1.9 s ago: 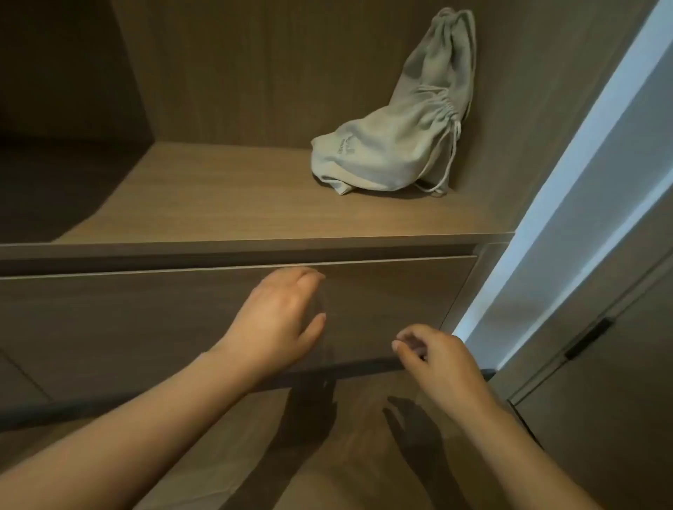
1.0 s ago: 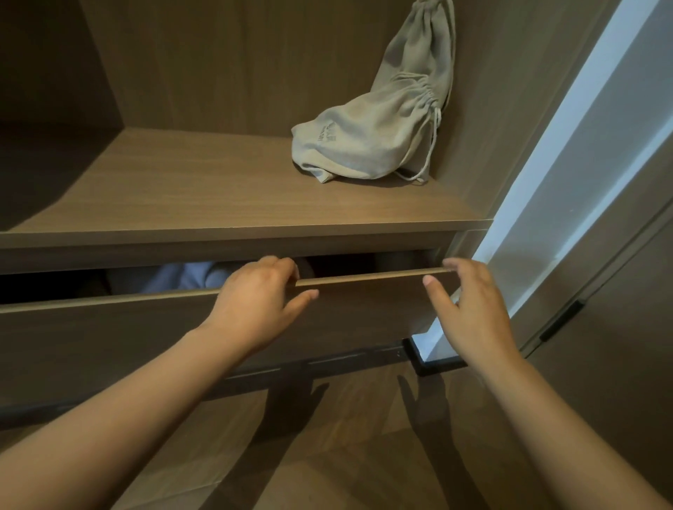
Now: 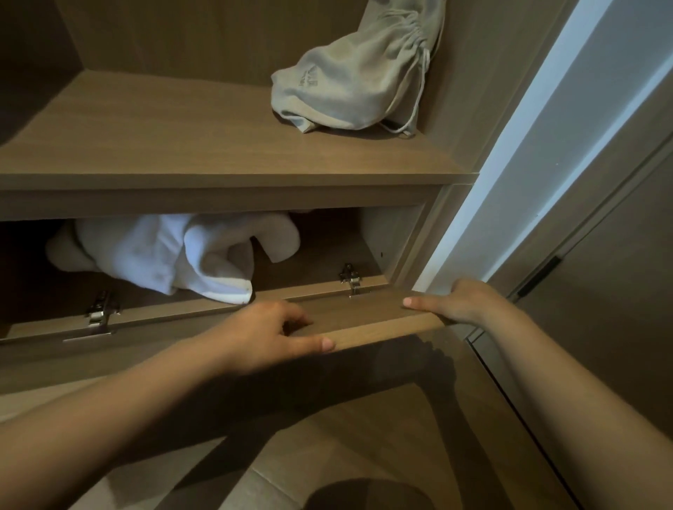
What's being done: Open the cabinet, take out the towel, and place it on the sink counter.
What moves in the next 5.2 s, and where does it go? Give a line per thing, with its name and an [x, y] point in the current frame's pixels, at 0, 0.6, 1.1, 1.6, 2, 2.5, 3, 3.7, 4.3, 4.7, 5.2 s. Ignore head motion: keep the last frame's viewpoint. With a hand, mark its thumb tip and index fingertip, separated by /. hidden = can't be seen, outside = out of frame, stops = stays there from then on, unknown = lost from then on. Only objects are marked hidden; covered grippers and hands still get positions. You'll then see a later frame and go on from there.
wooden drop-down cabinet door: [195, 347] [215, 381] [220, 383] [219, 388] stops
white towel: [179, 250] [179, 250] [179, 250] [179, 250] [179, 250] [179, 250] [192, 256] [213, 253] [257, 271] [263, 299] [261, 298]
left hand: [332, 338]/[322, 324] [319, 402]/[319, 353] [312, 415]/[314, 361] [282, 363]/[282, 362] [163, 306]/[133, 292] [151, 260]/[102, 238] [181, 280]/[170, 273] [186, 264]/[150, 264] [256, 316]/[238, 319] [230, 324]/[214, 341] [214, 278]/[155, 286]
right hand: [404, 300]/[444, 310] [397, 373]/[421, 373] [389, 381]/[419, 377] [357, 368]/[371, 336] [249, 345]/[251, 319] [236, 335]/[242, 309] [252, 319]/[262, 295] [244, 260]/[266, 263] [313, 277]/[323, 268] [327, 322]/[333, 307] [326, 273]/[343, 278]

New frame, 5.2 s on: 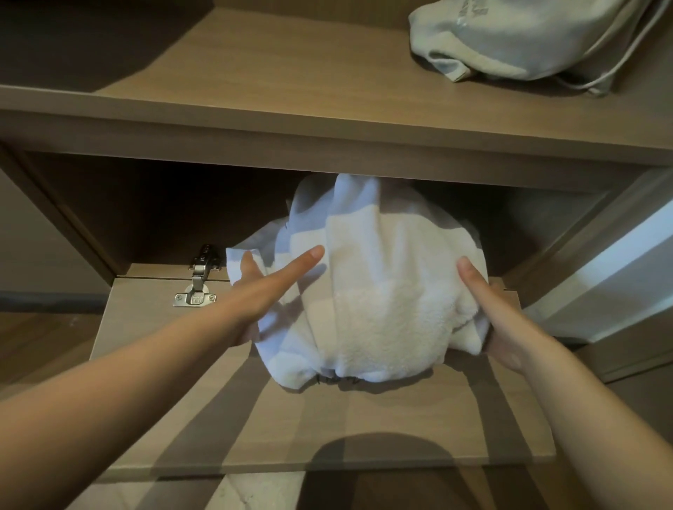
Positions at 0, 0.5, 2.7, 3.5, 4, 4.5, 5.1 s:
left hand: [323, 252]/[253, 248] [349, 245]/[300, 244] unknown
right hand: [456, 267]/[458, 274] [431, 267]/[424, 265] unknown

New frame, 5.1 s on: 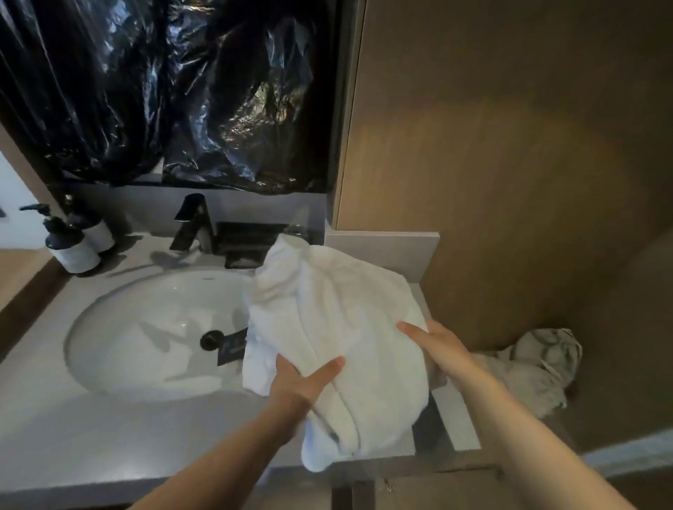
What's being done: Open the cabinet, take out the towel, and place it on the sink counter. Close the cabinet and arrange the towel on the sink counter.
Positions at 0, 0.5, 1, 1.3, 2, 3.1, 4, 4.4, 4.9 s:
white towel: [336, 342] [341, 344] [338, 348] [336, 348] [349, 332] [343, 283] stops
left hand: [345, 353]/[295, 336] [338, 359]/[276, 335] [337, 348]/[334, 300] [335, 348]/[333, 299] [363, 317]/[355, 282] outside/[491, 485] outside outside outside
right hand: [397, 317]/[402, 315] [387, 383]/[435, 363] [349, 392]/[414, 383] [371, 376]/[423, 356] [417, 325]/[448, 310] outside outside outside outside

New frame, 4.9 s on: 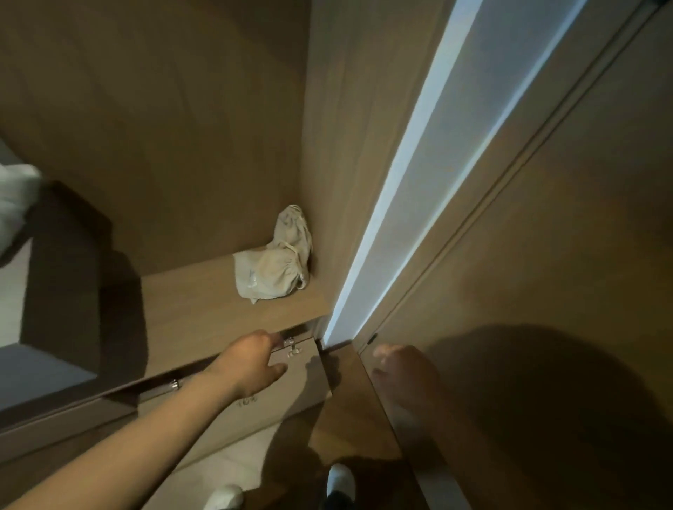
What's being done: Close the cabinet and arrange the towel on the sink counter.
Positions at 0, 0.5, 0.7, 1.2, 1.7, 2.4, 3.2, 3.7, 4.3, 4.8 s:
left hand: [289, 362]/[285, 341] [278, 382]/[270, 366] [274, 398]/[267, 385] [275, 402]/[272, 391] [279, 404]/[276, 393] [287, 404]/[282, 392] [299, 418]/[294, 388] stops
right hand: [372, 363]/[373, 349] [350, 375]/[350, 363] [341, 384]/[342, 374] [315, 389]/[316, 377] [320, 389]/[322, 374] [318, 397]/[323, 384] [325, 389]/[327, 388] [325, 393]/[329, 382] [317, 407]/[313, 390] [318, 403]/[314, 390]

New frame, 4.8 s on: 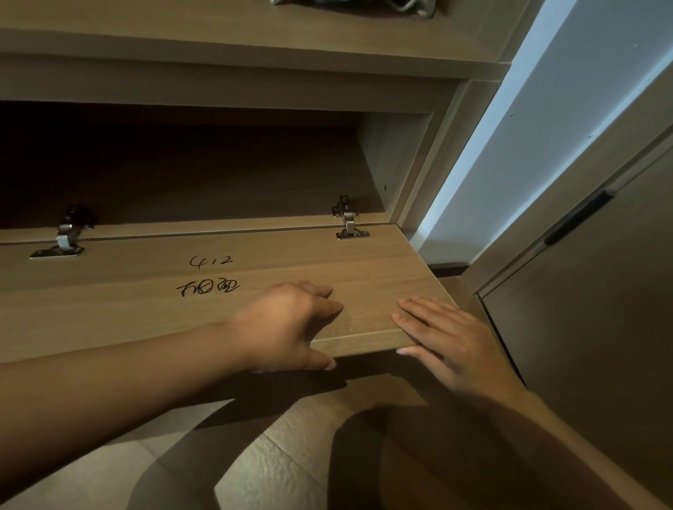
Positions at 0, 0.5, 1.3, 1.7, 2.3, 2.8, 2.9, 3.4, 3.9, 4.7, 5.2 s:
wooden drop-down cabinet door: [184, 292] [170, 251] [145, 182] [162, 172] [170, 172] [151, 164] stops
left hand: [337, 358]/[352, 293] [358, 248]/[361, 222] [287, 156]/[274, 52] [274, 136]/[256, 36] [267, 125]/[256, 43] [196, 126]/[173, 22] [199, 124]/[171, 21] [205, 112]/[174, 42] [178, 44]/[181, 1] unknown
right hand: [405, 346]/[396, 309] [412, 238]/[409, 216] [389, 120]/[433, 23] [383, 112]/[415, 48] [354, 123]/[402, 45] [363, 123]/[406, 48] [363, 122]/[406, 51] [363, 114]/[409, 59] [403, 99]/[410, 50] unknown

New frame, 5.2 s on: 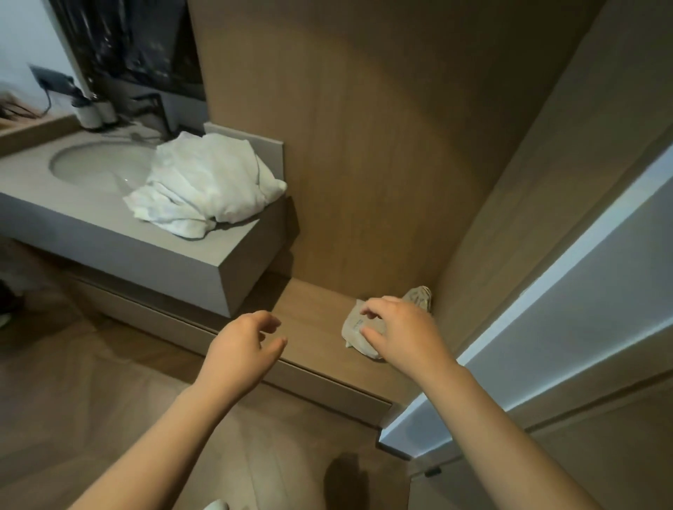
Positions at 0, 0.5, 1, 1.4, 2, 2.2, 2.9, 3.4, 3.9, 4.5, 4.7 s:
white towel: [207, 181] [207, 181] [207, 181] [207, 181] [207, 181] [207, 181] [207, 181] [191, 185] [176, 163] [179, 185] [179, 186]
left hand: [288, 332]/[282, 316] [197, 251]/[197, 239] [145, 191]/[148, 184] [152, 153]/[153, 147] [185, 144]/[187, 140] [186, 143]/[190, 140] [182, 167]/[189, 159] [175, 163]/[170, 157] [173, 123]/[167, 122] [164, 160]/[160, 158] [172, 148]/[176, 147]
right hand: [359, 325]/[358, 310] [250, 235]/[252, 223] [200, 182]/[203, 172] [203, 149]/[206, 143] [219, 145]/[225, 144] [212, 148]/[219, 146] [196, 174]/[225, 175] [218, 183]/[216, 183] [219, 136]/[211, 137] [196, 175]/[197, 185] [207, 153]/[227, 159]

